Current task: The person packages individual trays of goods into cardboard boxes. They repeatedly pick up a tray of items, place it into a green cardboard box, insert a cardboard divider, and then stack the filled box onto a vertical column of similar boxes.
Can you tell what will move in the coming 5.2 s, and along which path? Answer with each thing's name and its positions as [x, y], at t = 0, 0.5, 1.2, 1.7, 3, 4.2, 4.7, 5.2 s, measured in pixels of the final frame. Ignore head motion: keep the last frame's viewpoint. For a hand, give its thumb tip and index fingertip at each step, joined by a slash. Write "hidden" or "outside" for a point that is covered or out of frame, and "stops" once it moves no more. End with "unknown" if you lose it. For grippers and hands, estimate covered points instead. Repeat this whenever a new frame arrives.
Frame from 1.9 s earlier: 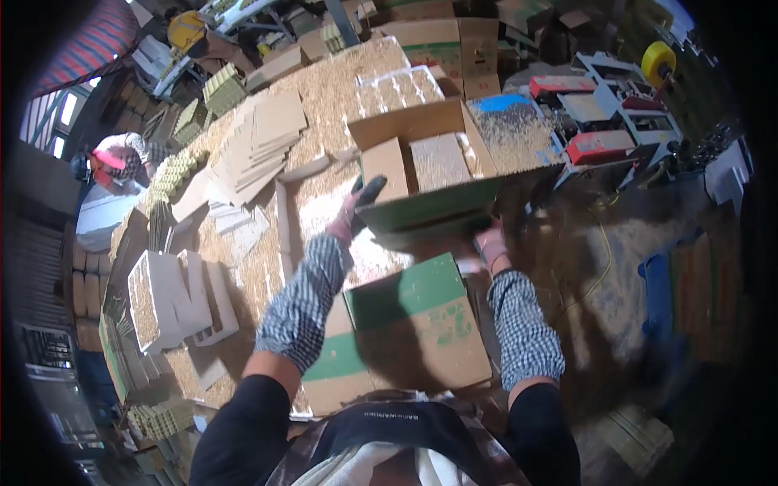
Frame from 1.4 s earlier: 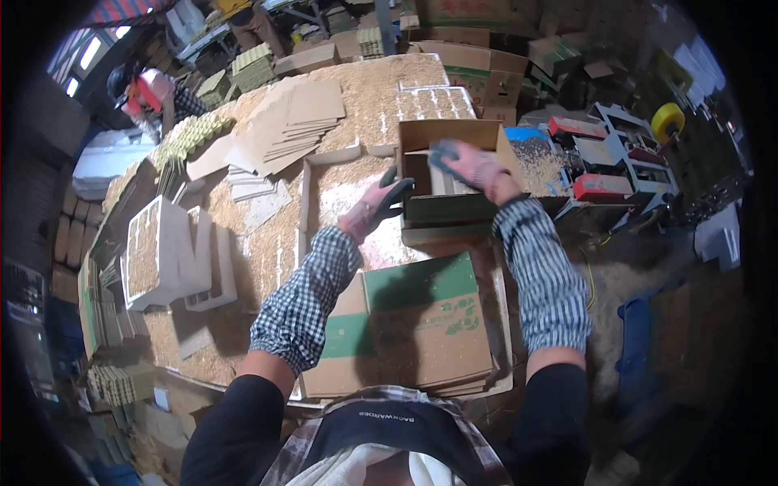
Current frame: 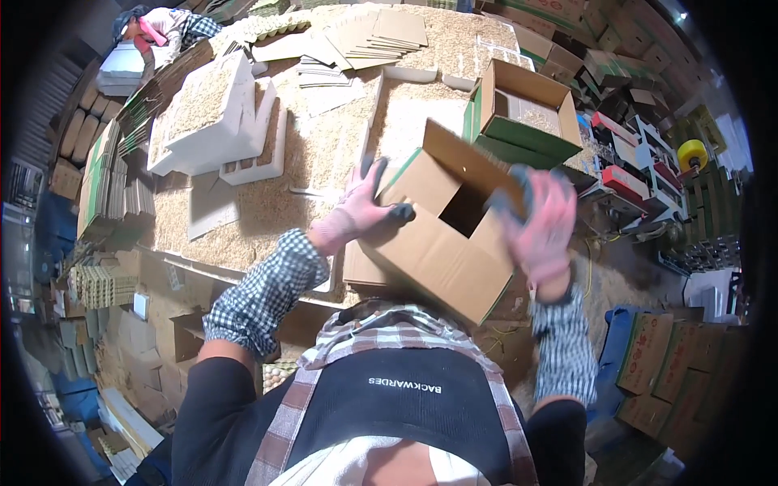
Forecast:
green and brown cardboard box: [444, 228] [449, 205] [435, 215] [410, 210] [433, 219] [416, 199] [519, 97] [519, 91]
white foam tray filled with husks: [204, 103] [204, 103] [204, 103] [233, 97] [434, 224] hidden hidden hidden
grey cardboard divider sheet: hidden hidden hidden hidden [299, 60] [432, 199] [548, 100] [536, 83]
left hand: [407, 216]/[389, 161] [445, 257]/[484, 234] [362, 220]/[358, 175] [374, 214]/[361, 175] [350, 71]/[357, 76] [379, 190]/[374, 181] [451, 68]/[445, 70] [447, 139]/[447, 132]
right hand: [489, 218]/[516, 171] [481, 283]/[460, 260] [487, 174]/[503, 122] [279, 69]/[263, 89] [478, 227]/[494, 220] [465, 210]/[478, 184] [532, 158]/[540, 153] [555, 185]/[556, 179]

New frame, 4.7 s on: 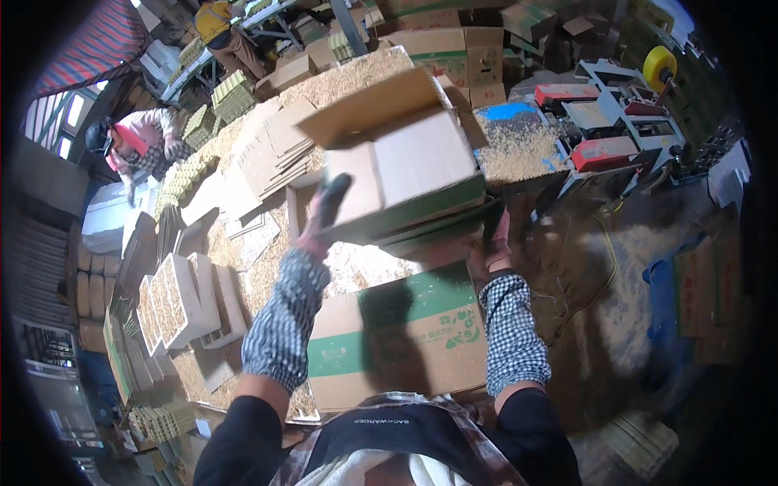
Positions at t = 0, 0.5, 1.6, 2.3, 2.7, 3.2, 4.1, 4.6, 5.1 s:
green and brown cardboard box: [395, 340] [395, 340] [360, 372] [331, 374] [341, 397] [294, 391] [304, 372] [377, 367] [327, 381]
white foam tray filled with husks: [176, 300] [176, 300] [176, 300] [176, 300] [176, 300] [177, 308] [361, 337] [401, 371] hidden
grey cardboard divider sheet: [419, 158] [393, 148] stops
grey cardboard divider sheet: hidden hidden hidden hidden hidden hidden [179, 240] [195, 226] [297, 405]
left hand: [305, 187]/[309, 183] [349, 254]/[350, 241] [346, 378]/[355, 356] [267, 378]/[265, 350] [313, 399]/[293, 371] [308, 394]/[288, 363] [285, 345]/[277, 320] [223, 230]/[221, 229] [314, 406]/[318, 396]
right hand: [455, 210]/[463, 196] [493, 229]/[496, 212] [372, 331]/[352, 299] [389, 429]/[418, 376] [394, 365]/[384, 323] [192, 283]/[193, 298] [372, 345]/[382, 300] [417, 374]/[442, 341] [438, 353]/[448, 324]

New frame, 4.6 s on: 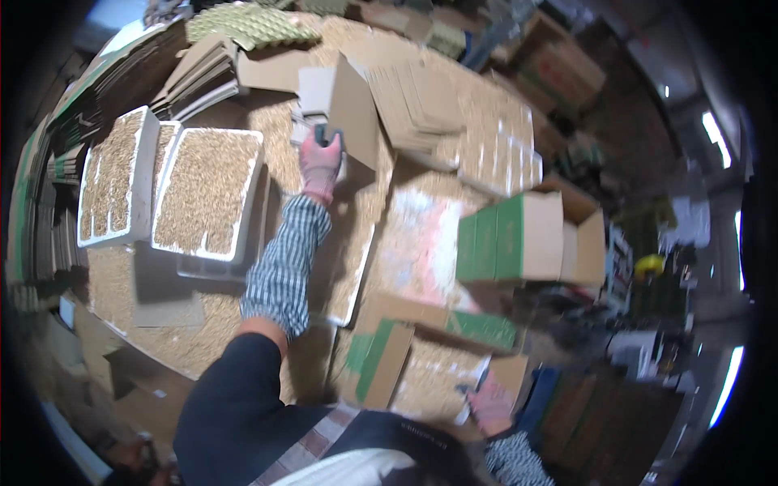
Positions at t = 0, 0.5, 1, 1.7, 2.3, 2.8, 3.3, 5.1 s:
green and brown cardboard box: [438, 377] [461, 403] [442, 366] [566, 220] [580, 235] stops
green and brown cardboard box: hidden hidden [535, 384] [535, 384] [510, 400] [496, 408] [497, 395] [427, 358]
white foam tray filled with husks: [207, 192] [207, 192] [207, 192] [207, 192] [207, 192] [207, 192] [207, 192] [423, 299]
grey cardboard divider sheet: [353, 112] [468, 417] [443, 381] [588, 218] hidden hidden hidden hidden
left hand: [334, 134]/[325, 128] [372, 404]/[374, 393] [371, 340]/[360, 316] [510, 185]/[498, 172] [433, 436]/[461, 412] [415, 410]/[453, 393] [440, 384]/[436, 343] [432, 328]/[428, 301]
right hand: [463, 391]/[487, 371] [492, 380]/[508, 362] [446, 357]/[461, 333] [549, 271]/[541, 257] [551, 394]/[556, 374] [514, 354]/[554, 339] [468, 427]/[496, 389] [479, 369]/[497, 330]

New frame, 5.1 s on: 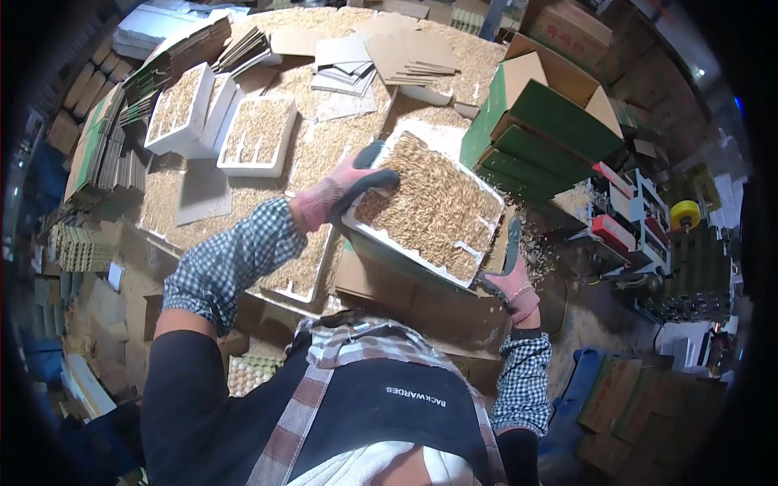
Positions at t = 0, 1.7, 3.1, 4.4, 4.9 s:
green and brown cardboard box: [419, 249] [425, 220] [581, 96] stops
green and brown cardboard box: [419, 310] [419, 310] [473, 280] [439, 253] [437, 232]
white foam tray filled with husks: [258, 136] [258, 136] [258, 136] [258, 136] [279, 127]
left hand: [396, 170]/[401, 162] [380, 200]/[380, 195] [396, 278]/[421, 260] [320, 181]/[308, 183] [244, 149]/[246, 139]
right hand: [480, 276]/[502, 241] [455, 241]/[470, 219] [554, 290]/[567, 266] [484, 287]/[501, 258] [490, 276]/[497, 240]

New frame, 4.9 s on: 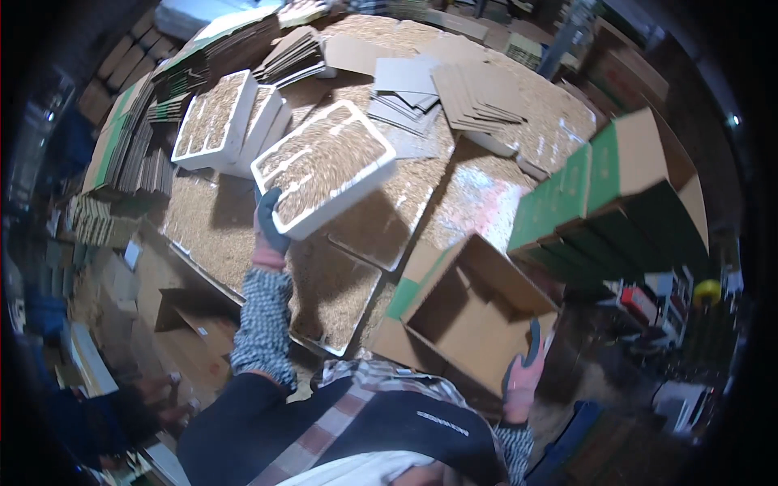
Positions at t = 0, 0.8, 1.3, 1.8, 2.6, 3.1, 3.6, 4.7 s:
green and brown cardboard box: [480, 310] [484, 299] [479, 323] [473, 313] [477, 289] [473, 289] [540, 110] [668, 149]
green and brown cardboard box: [407, 304] [407, 304] [407, 304] [407, 304] [407, 304] [407, 304] [407, 304] [457, 333]
white foam tray filled with husks: [323, 166] [481, 293] [475, 320] hidden hidden hidden hidden hidden
grey cardboard divider sheet: [411, 141] [411, 141] [401, 146] [510, 290] [494, 314] [474, 302] hidden hidden
left hand: [281, 190]/[284, 174] [440, 277]/[440, 267] [417, 157]/[411, 138] [444, 283]/[458, 288] [466, 333]/[503, 306] [433, 237]/[435, 215] [377, 113]/[392, 95] [438, 355]/[436, 320]
right hand: [520, 360]/[535, 326] [532, 345]/[554, 304] [528, 350]/[549, 320] [533, 338]/[551, 309] [521, 320]/[540, 297] [502, 320]/[517, 306] [665, 280]/[678, 266] [533, 377]/[556, 360]

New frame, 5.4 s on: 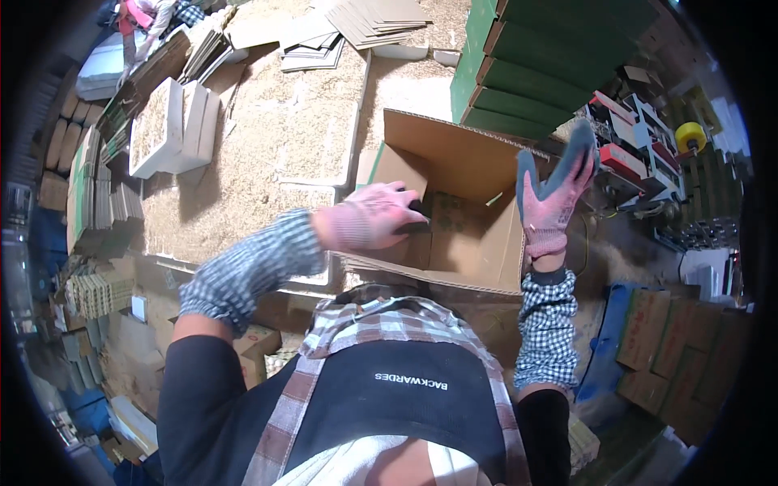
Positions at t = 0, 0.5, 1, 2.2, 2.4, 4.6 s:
green and brown cardboard box: [444, 207] [413, 203] [424, 211] [423, 245] [413, 236] [405, 171]
white foam tray filled with husks: [298, 231] [298, 231] [298, 231] [387, 168] [379, 164] hidden
grey cardboard divider sheet: [309, 29] [309, 29] [309, 29] [309, 29] [309, 29] [402, 186]
left hand: [394, 222]/[424, 203] [368, 200]/[343, 161] [497, 264]/[511, 260] [300, 200]/[303, 175] [325, 171]/[335, 149] [363, 143]/[363, 117]
right hand: [521, 162]/[572, 132] [463, 222]/[479, 161] [538, 226]/[537, 194] [471, 213]/[469, 178] [467, 225]/[467, 190] [476, 182]/[478, 169]

